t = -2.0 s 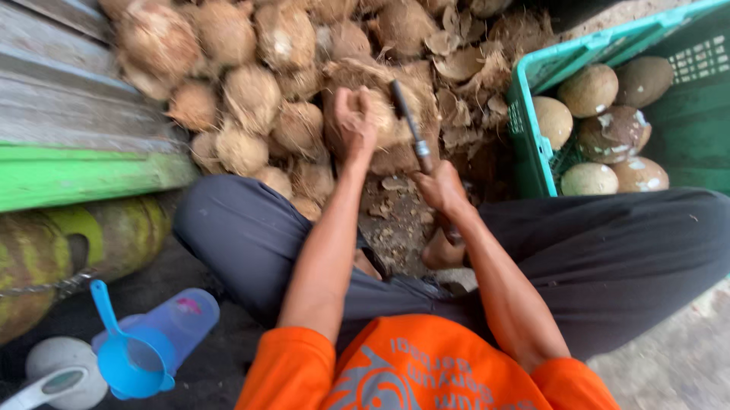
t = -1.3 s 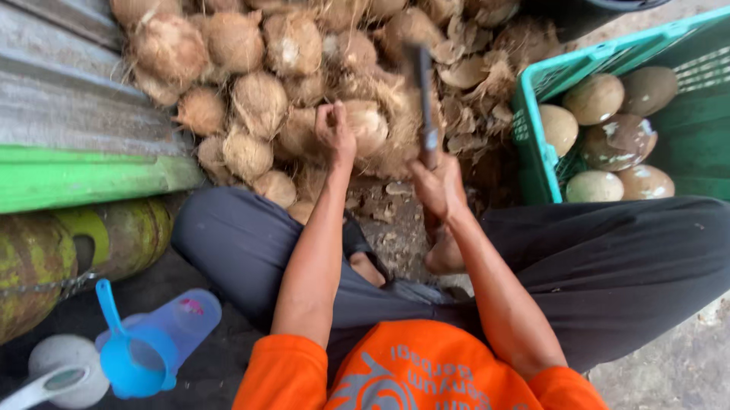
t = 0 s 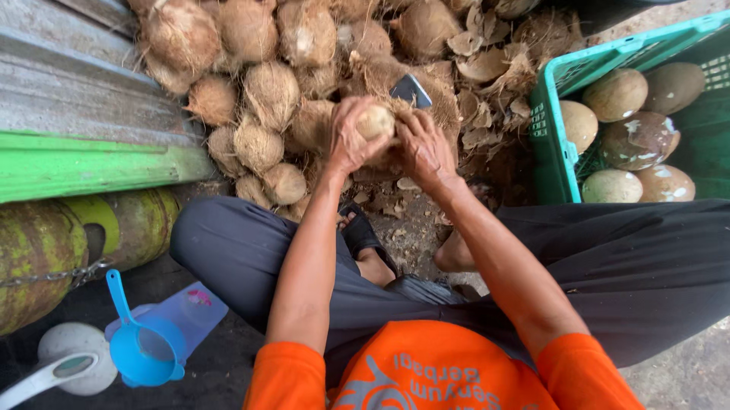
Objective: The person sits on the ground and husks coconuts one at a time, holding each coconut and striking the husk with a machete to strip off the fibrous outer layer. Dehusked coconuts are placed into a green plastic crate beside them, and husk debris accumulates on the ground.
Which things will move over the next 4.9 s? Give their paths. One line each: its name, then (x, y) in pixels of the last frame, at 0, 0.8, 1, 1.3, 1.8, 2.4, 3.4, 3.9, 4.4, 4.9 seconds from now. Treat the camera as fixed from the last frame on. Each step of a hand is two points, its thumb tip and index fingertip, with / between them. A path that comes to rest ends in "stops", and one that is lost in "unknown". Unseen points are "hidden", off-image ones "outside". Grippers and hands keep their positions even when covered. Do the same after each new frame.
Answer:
coconut: (370, 125) (363, 118) (361, 118) (358, 113) (362, 117) (356, 111) (365, 129) (357, 125) (348, 117) (364, 132)
machete with wooden handle: (424, 123) (424, 123) (424, 123) (424, 123) (424, 123) (424, 123) (424, 123) (424, 123) (424, 123) (421, 149)
tuft of coconut husk fiber: hidden (403, 110) (401, 112) (400, 119) (399, 136) (387, 167) hidden hidden hidden hidden
left hand: (386, 136)/(371, 101) (387, 107)/(365, 99) (387, 116)/(360, 91) (382, 105)/(365, 95) (384, 93)/(368, 91) (383, 99)/(361, 88) (379, 113)/(355, 106) (380, 116)/(358, 97) (367, 99)/(338, 87) (366, 110)/(342, 119)
right hand: (398, 149)/(395, 117) (396, 137)/(388, 118) (396, 144)/(391, 131) (377, 149)/(385, 139) (377, 166)/(387, 171) (381, 192)/(392, 190) (472, 9)/outside (403, 123)/(400, 127) (462, 131)/(457, 128) (412, 171)/(441, 131)

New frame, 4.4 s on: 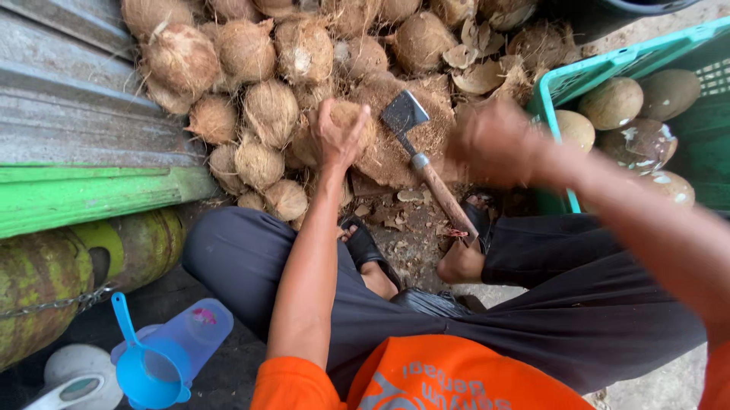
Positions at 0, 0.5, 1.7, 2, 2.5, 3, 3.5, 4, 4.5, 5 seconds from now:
coconut: (347, 129) (364, 144) (366, 143) (363, 143) (365, 144) (364, 149) (359, 141) (361, 136) (364, 141) (360, 143)
machete with wooden handle: (421, 164) (418, 158) (424, 166) (416, 173) (413, 170) (421, 160) (417, 171) (440, 159) (432, 176) (404, 168)
left hand: (365, 111)/(337, 100) (365, 122)/(342, 130) (352, 112)/(353, 131) (351, 110)/(351, 130) (353, 113)/(353, 132) (353, 115)/(353, 129) (347, 107)/(355, 128) (343, 101)/(351, 125) (342, 106)/(346, 126) (340, 111)/(351, 129)
right hand: (462, 143)/(456, 140) (413, 181)/(440, 141) (417, 188)/(423, 198) (407, 187)/(414, 197) (404, 186)/(412, 189) (412, 178)/(423, 187) (410, 191)/(416, 201) (416, 178)/(426, 201) (409, 177)/(418, 194) (394, 187)/(406, 197)

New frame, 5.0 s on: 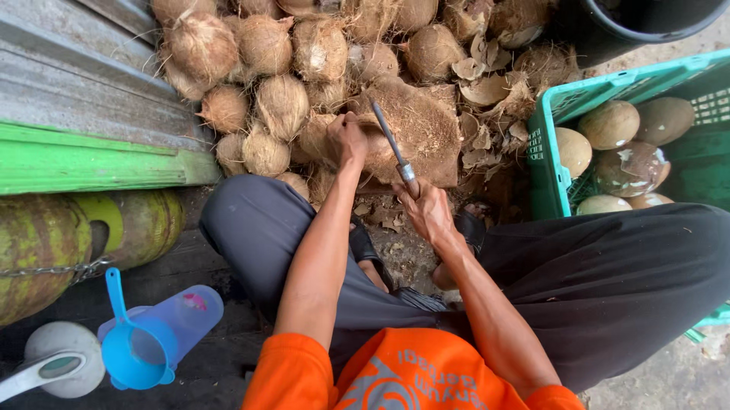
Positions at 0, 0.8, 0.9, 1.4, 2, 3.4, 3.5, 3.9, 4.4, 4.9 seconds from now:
machete with wooden handle: (406, 172) (416, 176) (436, 167) (423, 174) (436, 166) (431, 173) (417, 173) (422, 167) (430, 169) (427, 171)
left hand: (349, 112)/(357, 130) (355, 106)/(360, 123) (356, 107)/(362, 118) (356, 104)/(359, 120) (391, 123)/(371, 123) (362, 118)/(365, 137) (357, 111)/(363, 129) (361, 113)/(365, 127) (378, 121)/(357, 128) (358, 104)/(359, 124)
right hand: (395, 189)/(406, 201) (406, 189)/(416, 204) (414, 184)/(424, 204) (412, 186)/(409, 189) (423, 180)/(431, 188) (421, 190)/(421, 186) (419, 191)/(422, 188) (415, 196)/(415, 206) (416, 185)/(425, 189) (413, 189)/(423, 202)

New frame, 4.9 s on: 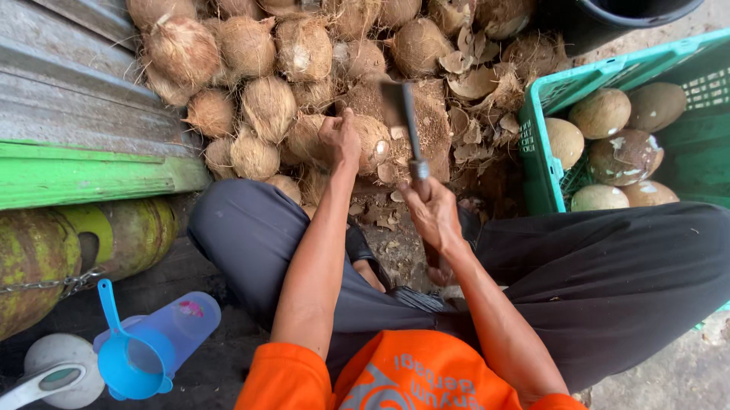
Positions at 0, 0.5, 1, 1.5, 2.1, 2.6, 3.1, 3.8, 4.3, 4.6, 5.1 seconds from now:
machete with wooden handle: (419, 169) (431, 161) (418, 177) (416, 170) (435, 164) (412, 166) (438, 161) (416, 172) (423, 168) (429, 153) (418, 172)
left hand: (347, 104)/(349, 124) (345, 107)/(347, 124) (348, 110)/(352, 125) (357, 106)/(358, 123) (347, 107)/(352, 123) (349, 103)/(350, 117) (374, 120)/(359, 116) (347, 111)/(354, 124) (351, 109)/(354, 124) (352, 103)/(351, 115) (353, 110)/(355, 122)
right hand: (406, 187)/(416, 200) (408, 179)/(415, 191) (409, 177)/(417, 183) (402, 188)/(413, 203) (410, 174)/(418, 195) (401, 193)/(405, 202) (419, 178)/(427, 180) (403, 189)/(411, 196) (408, 173)/(416, 184) (409, 173)/(415, 185) (407, 177)/(411, 178)

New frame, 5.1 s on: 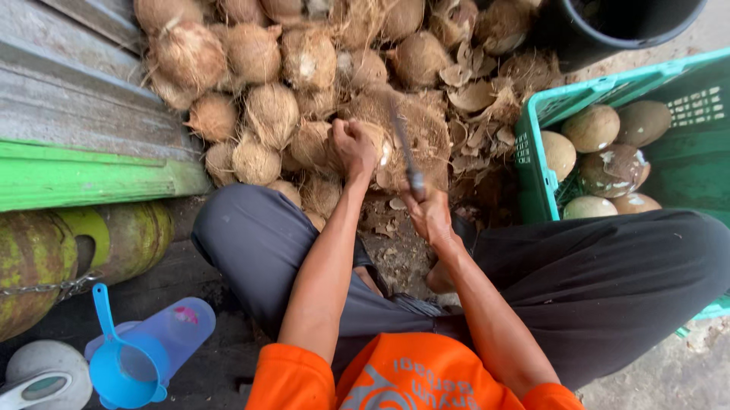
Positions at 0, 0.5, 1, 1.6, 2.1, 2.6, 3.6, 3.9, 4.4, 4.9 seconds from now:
machete with wooden handle: (415, 180) (432, 167) (422, 172) (406, 177) (405, 185) (410, 177) (412, 174) (412, 179) (426, 178) (413, 183)
left hand: (352, 118)/(354, 130) (375, 132)/(363, 127) (352, 121)/(352, 128) (354, 126)/(355, 131) (367, 133)/(347, 132) (359, 124)/(347, 133) (363, 135)/(346, 141) (357, 128)/(343, 133) (360, 121)/(357, 129) (350, 117)/(354, 131)
right hand: (405, 185)/(408, 186) (416, 184)/(422, 189) (408, 189)/(424, 206) (402, 199)/(402, 205) (395, 198)/(412, 215) (396, 193)/(413, 212) (403, 193)/(412, 206) (403, 194)/(412, 206) (405, 189)/(417, 209) (398, 192)/(396, 195)

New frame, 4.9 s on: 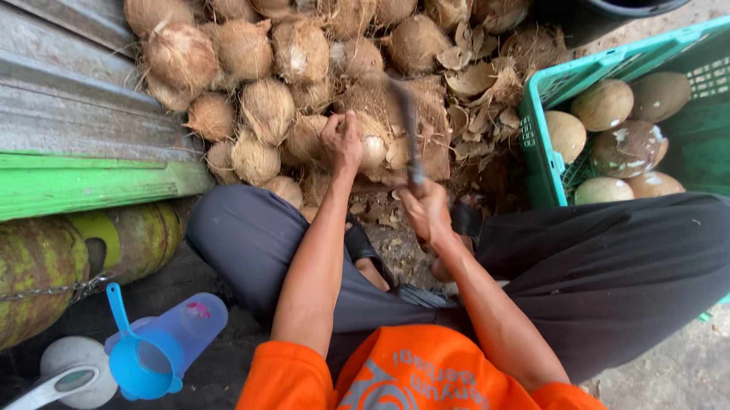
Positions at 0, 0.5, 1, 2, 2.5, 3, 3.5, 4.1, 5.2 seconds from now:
machete with wooden handle: (415, 173) (400, 176) (412, 172) (425, 160) (417, 164) (427, 163) (401, 167) (409, 160) (410, 163)
left hand: (350, 108)/(355, 122) (356, 109)/(358, 122) (351, 115)/(357, 123) (380, 121)/(351, 119) (349, 99)/(350, 114) (352, 101)/(350, 118) (351, 105)/(350, 123) (349, 108)/(351, 120) (371, 117)/(345, 111)
right hand: (400, 183)/(399, 186) (393, 195)/(398, 206) (400, 187)/(404, 184) (411, 178)/(422, 187) (401, 180)/(407, 193) (400, 169)/(408, 190) (396, 184)/(399, 198) (399, 178)/(410, 192) (397, 184)/(408, 199)

